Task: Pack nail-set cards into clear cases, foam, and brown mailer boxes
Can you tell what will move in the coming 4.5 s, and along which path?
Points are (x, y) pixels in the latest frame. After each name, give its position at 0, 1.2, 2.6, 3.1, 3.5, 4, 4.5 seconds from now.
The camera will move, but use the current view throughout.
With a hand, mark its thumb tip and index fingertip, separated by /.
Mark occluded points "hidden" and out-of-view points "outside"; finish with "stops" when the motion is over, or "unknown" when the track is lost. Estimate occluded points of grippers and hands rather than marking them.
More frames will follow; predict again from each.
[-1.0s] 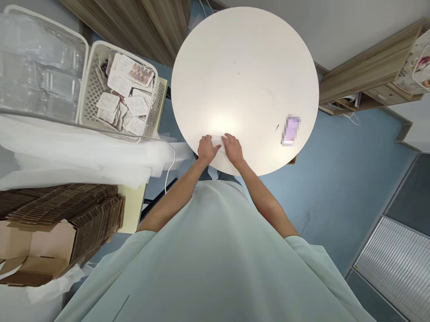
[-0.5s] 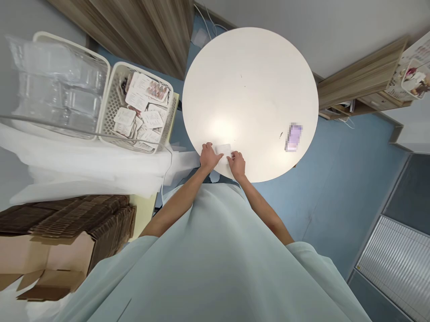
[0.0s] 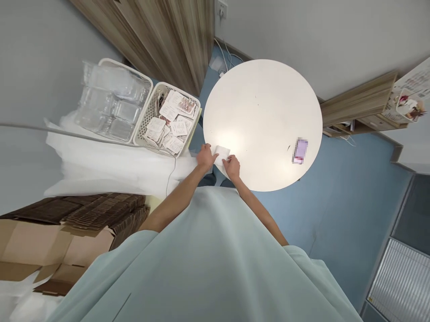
brown cardboard mailer box: hidden hidden (118, 235) (116, 233) outside (158, 226) (259, 155)
left hand: (217, 155)/(211, 147) (186, 193)/(182, 185) (110, 236)/(116, 225) (97, 250)/(109, 236) outside (174, 239)/(194, 233) (258, 176)/(266, 174)
right hand: (224, 159)/(227, 160) (226, 176)/(226, 172) (125, 241)/(120, 237) (135, 237)/(133, 230) (84, 270)/(87, 257) (198, 232)/(212, 209) (281, 171)/(281, 166)

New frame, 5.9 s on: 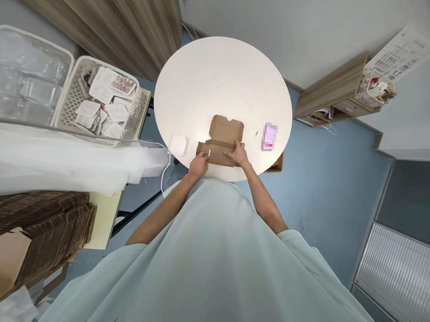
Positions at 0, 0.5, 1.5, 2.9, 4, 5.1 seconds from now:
left hand: (206, 162)/(211, 160) (204, 158)/(208, 152) (209, 157)/(206, 152) (205, 157)/(204, 156) (208, 159)/(205, 159) (191, 150)/(187, 144)
right hand: (225, 153)/(234, 140) (221, 169)/(229, 147) (223, 169)/(228, 145) (239, 163)/(241, 162) (234, 159)/(234, 161) (238, 160)/(240, 161)

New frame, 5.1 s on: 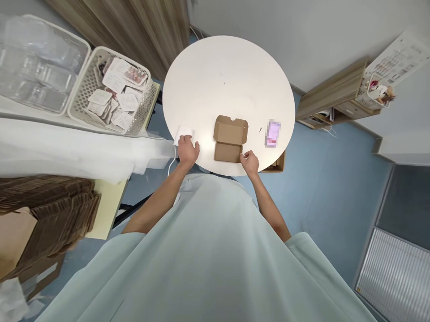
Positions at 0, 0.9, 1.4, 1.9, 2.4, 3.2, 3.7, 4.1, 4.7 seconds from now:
white foam-wrapped case: (183, 136) (186, 135) (214, 140) (236, 148) (236, 146) (253, 128) (253, 128) (253, 128) hidden
brown cardboard mailer box: (229, 141) (229, 141) (230, 140) (229, 137) (229, 137) (230, 140) (231, 134) stops
left hand: (196, 143)/(192, 137) (190, 140)/(179, 133) (210, 143)/(202, 141) (227, 152)/(220, 148) (225, 153)/(221, 149) (219, 133)/(215, 125) (224, 127)/(214, 111) (227, 134)/(219, 115) (219, 144)/(219, 132)
right hand: (242, 154)/(244, 156) (239, 152)/(240, 154) (229, 149)/(232, 150) (234, 151)/(237, 151) (233, 155)/(233, 150) (245, 137)/(246, 133) (244, 127)/(253, 124) (244, 133)/(252, 125) (243, 147)/(246, 140)

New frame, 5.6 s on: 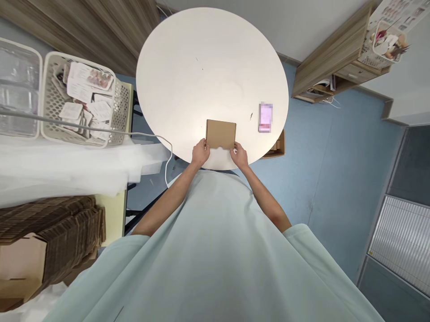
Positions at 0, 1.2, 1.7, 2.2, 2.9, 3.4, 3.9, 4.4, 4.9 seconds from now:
brown cardboard mailer box: (220, 134) (218, 129) (218, 128) (217, 129) (221, 140) (220, 145) stops
left hand: (209, 145)/(210, 141) (204, 142)/(206, 134) (203, 140)/(206, 132) (204, 134)/(205, 132) (204, 144)/(206, 136) (203, 146)/(206, 138) (202, 144)/(205, 138) (202, 147)/(206, 141) (207, 147)/(206, 142)
right hand: (231, 149)/(231, 142) (233, 141)/(232, 135) (232, 138)/(232, 135) (230, 135)/(228, 138) (236, 143)/(234, 138) (236, 148)/(231, 146) (233, 148)/(230, 143) stops

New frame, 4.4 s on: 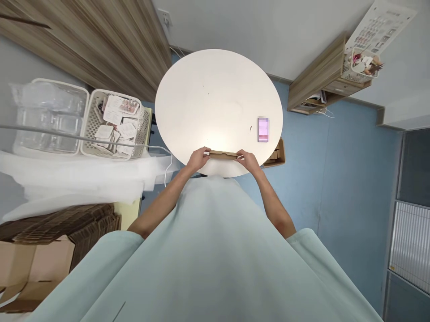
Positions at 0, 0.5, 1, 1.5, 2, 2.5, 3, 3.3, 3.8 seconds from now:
brown cardboard mailer box: (223, 155) (223, 155) (224, 163) (227, 170) (252, 166) (289, 173) (298, 161) (298, 156) (291, 154)
left hand: (209, 157)/(212, 151) (212, 157)/(212, 152) (213, 165)/(214, 159) (216, 172)/(217, 166) (245, 164)/(243, 161) (278, 173)/(276, 170) (288, 161)/(285, 158) (288, 159)/(284, 156) (292, 155)/(287, 155)
right hand: (235, 160)/(235, 156) (235, 157)/(236, 153) (237, 165)/(238, 159) (238, 170)/(240, 168) (262, 169)/(261, 166) (302, 177)/(300, 179) (308, 166)/(309, 169) (307, 160)/(309, 160) (292, 160)/(295, 159)

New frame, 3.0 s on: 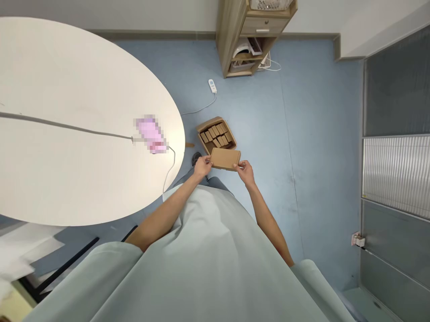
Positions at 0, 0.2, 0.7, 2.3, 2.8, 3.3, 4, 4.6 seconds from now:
brown cardboard mailer box: (225, 159) (227, 150) (225, 146) (216, 155) hidden hidden hidden hidden
left hand: (215, 161)/(214, 157) (218, 157)/(215, 152) (226, 147)/(223, 147) unknown
right hand: (234, 164)/(239, 165) (234, 155)/(240, 152) (227, 153)/(232, 150) (216, 155)/(215, 153) (225, 146)/(224, 144) (235, 142)/(233, 142) (162, 238)/(163, 220) (8, 309)/(34, 279)

